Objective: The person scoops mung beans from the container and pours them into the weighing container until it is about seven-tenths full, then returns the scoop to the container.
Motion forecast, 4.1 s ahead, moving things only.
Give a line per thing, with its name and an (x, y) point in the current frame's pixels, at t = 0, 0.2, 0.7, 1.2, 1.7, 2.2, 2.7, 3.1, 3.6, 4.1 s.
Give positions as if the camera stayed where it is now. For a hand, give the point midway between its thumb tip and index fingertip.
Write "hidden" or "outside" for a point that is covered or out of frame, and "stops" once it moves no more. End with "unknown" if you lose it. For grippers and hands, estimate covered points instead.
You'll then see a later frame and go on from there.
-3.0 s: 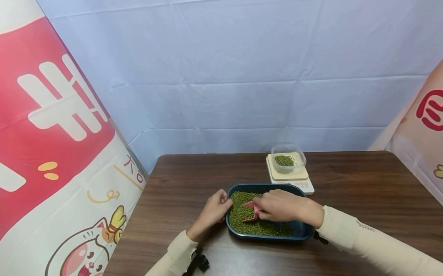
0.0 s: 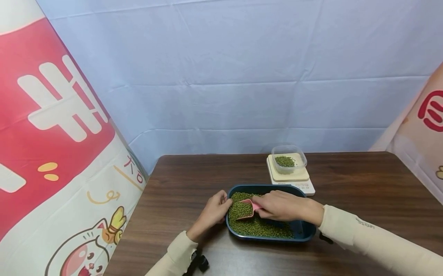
pink plastic scoop: (247, 209) (247, 208) (250, 205) (253, 202) (257, 200) (260, 198) (265, 195) (267, 191) (270, 186) (274, 180)
right hand: (262, 210) (264, 210) (268, 207) (272, 203) (277, 202) (281, 201) (285, 198) (286, 194) (290, 190) (292, 185)

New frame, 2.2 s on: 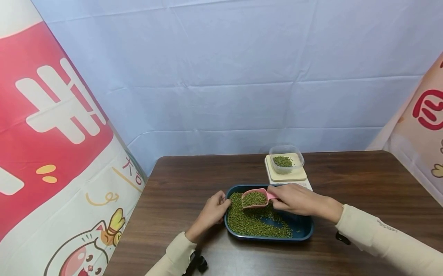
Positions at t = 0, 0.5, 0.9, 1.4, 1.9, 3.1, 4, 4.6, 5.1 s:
pink plastic scoop: (258, 198) (263, 194) (265, 190) (268, 186) (272, 180) (285, 165) (298, 156) (301, 157) (303, 157)
right hand: (279, 200) (283, 197) (284, 194) (288, 190) (290, 184) (305, 170) (316, 163) (319, 163) (319, 159)

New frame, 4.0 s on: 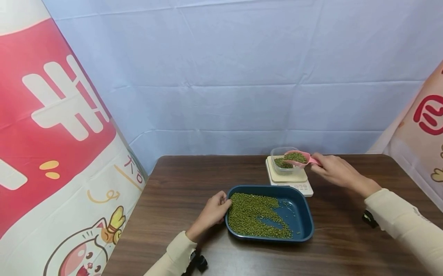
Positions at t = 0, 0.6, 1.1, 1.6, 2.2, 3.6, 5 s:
pink plastic scoop: (300, 158) (302, 159) (304, 158) (305, 158) (304, 157) (304, 156) (286, 180)
right hand: (317, 165) (320, 165) (320, 161) (320, 160) (320, 160) (318, 156) (301, 179)

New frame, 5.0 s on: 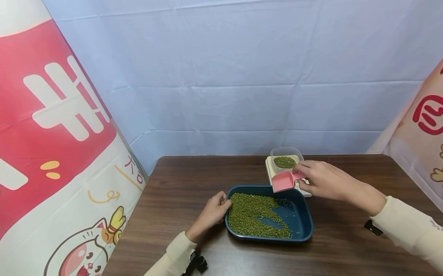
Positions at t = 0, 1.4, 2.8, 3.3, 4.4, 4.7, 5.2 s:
pink plastic scoop: (285, 180) (284, 199) (272, 200) (269, 201) (262, 202) (260, 202) (256, 203)
right hand: (301, 179) (298, 198) (290, 199) (286, 199) (278, 200) (275, 201) (271, 201)

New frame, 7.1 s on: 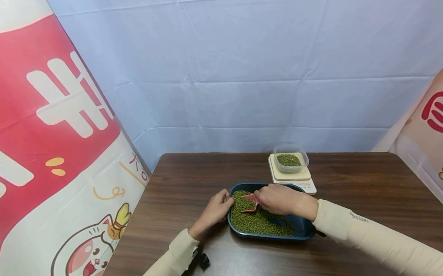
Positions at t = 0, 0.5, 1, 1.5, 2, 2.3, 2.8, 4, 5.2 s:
pink plastic scoop: (252, 202) (251, 202) (250, 200) (252, 198) (255, 198) (258, 197) (260, 196) (273, 194) (281, 188)
right hand: (265, 202) (265, 202) (267, 202) (270, 200) (275, 199) (276, 199) (279, 198) (292, 197) (300, 191)

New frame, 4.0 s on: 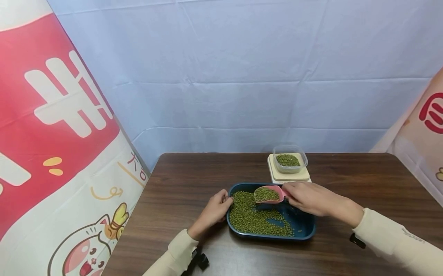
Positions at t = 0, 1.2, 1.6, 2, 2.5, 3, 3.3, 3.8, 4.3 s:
pink plastic scoop: (272, 195) (280, 189) (284, 184) (287, 179) (291, 172) (295, 165) (296, 162) (296, 159) (298, 157)
right hand: (292, 197) (300, 192) (304, 189) (308, 183) (309, 176) (313, 169) (314, 166) (316, 165) (317, 163)

